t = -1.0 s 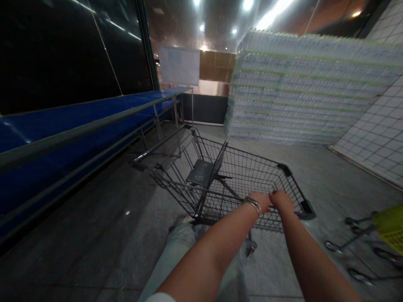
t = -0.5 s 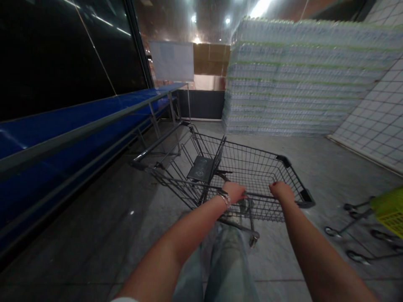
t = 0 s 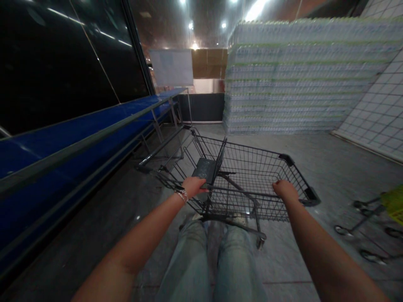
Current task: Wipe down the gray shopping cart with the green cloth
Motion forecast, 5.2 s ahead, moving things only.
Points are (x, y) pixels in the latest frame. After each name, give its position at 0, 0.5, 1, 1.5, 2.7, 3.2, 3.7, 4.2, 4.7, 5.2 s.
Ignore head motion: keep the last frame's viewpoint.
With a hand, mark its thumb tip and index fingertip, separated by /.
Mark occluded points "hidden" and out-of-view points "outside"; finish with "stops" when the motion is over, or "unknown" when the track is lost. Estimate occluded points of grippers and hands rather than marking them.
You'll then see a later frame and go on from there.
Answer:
green cloth: (203, 195) (190, 196) hidden hidden (251, 200) (251, 200) (251, 201) (249, 200) (238, 204) (193, 192)
left hand: (208, 191)/(201, 186) (194, 192)/(190, 183) (223, 202)/(222, 188) (261, 211)/(259, 194) (273, 201)/(273, 196) (273, 199)/(273, 196) (273, 199)/(273, 196) (271, 200)/(271, 196) (235, 198)/(237, 191) (193, 191)/(193, 184)

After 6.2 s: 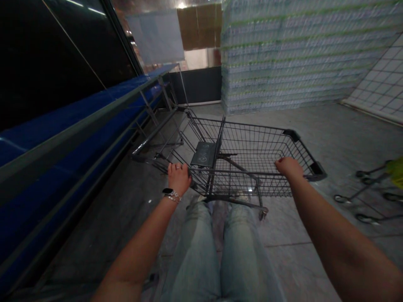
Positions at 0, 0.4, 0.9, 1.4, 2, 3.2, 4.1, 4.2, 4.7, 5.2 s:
green cloth: (191, 180) (215, 180) (245, 179) (257, 180) hidden (191, 176) (227, 185) (231, 184) (247, 180) (255, 181)
left hand: (189, 176)/(187, 169) (215, 174)/(215, 171) (264, 176)/(264, 172) (278, 177)/(276, 172) (262, 178)/(264, 173) (191, 175)/(189, 167) (236, 188)/(226, 167) (242, 190)/(233, 167) (271, 195)/(269, 169) (277, 180)/(277, 170)

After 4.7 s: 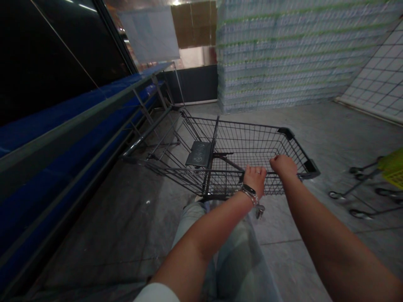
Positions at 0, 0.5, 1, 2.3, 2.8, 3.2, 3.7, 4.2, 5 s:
green cloth: (242, 179) (250, 180) hidden (198, 182) (246, 178) (246, 178) (235, 183) (223, 189) (189, 178)
left hand: (265, 193)/(264, 168) (272, 179)/(271, 168) (261, 180)/(261, 170) (203, 160)/(196, 167) (272, 167)/(263, 173) (274, 169)/(264, 173) (259, 172)/(251, 171) (231, 169)/(225, 171) (183, 163)/(180, 168)

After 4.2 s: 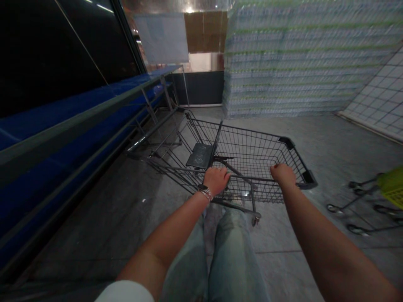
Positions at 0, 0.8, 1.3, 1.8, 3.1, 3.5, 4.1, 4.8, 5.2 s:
green cloth: (222, 192) (188, 179) (189, 180) (214, 184) (262, 179) (200, 182) (183, 181) (184, 179) (233, 180)
left hand: (231, 174)/(225, 174) (185, 164)/(181, 168) (183, 163)/(181, 167) (213, 167)/(209, 171) (264, 183)/(257, 178) (203, 174)/(198, 170) (186, 173)/(182, 167) (188, 173)/(183, 168) (237, 183)/(231, 175)
right hand: (272, 168)/(273, 169) (271, 167)/(272, 169) (268, 173)/(271, 172) (261, 176)/(264, 177) (259, 169)/(262, 176) (260, 169)/(263, 177) (210, 172)/(214, 174) (273, 186)/(269, 175) (264, 188)/(272, 173)

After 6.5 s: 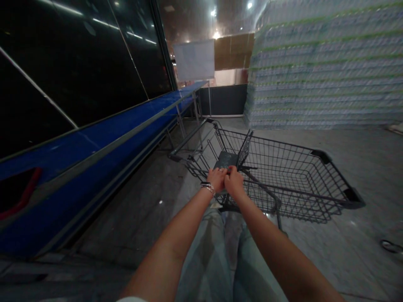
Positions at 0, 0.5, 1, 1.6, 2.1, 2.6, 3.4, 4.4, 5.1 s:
gray shopping cart: (255, 174) (255, 175) (254, 174) (250, 168) (251, 170) (249, 170) (248, 169) (247, 163) (243, 165)
green cloth: (227, 173) (240, 189) (324, 211) (268, 197) (237, 185) (306, 205) (309, 208) (249, 210) (282, 200)
right hand: (228, 175)/(228, 170) (245, 179)/(247, 181) (327, 193)/(333, 200) (274, 177)/(274, 185) (238, 176)/(241, 179) (316, 195)/(317, 198) (328, 196)/(324, 200) (251, 207)/(252, 200) (284, 201)/(282, 200)

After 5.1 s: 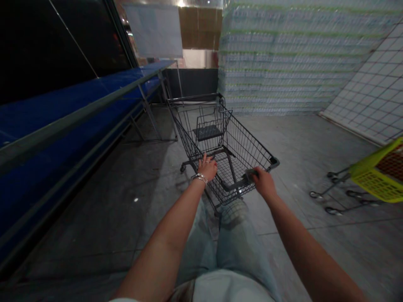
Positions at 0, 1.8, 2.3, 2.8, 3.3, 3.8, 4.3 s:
green cloth: (250, 174) (205, 185) (232, 185) (198, 192) (237, 183) (213, 183) (255, 181)
right hand: (252, 174)/(250, 174) (212, 182)/(204, 176) (237, 178)/(237, 173) (200, 184)/(193, 181) (244, 173)/(242, 172) (212, 185)/(211, 179) (260, 179)/(255, 175)

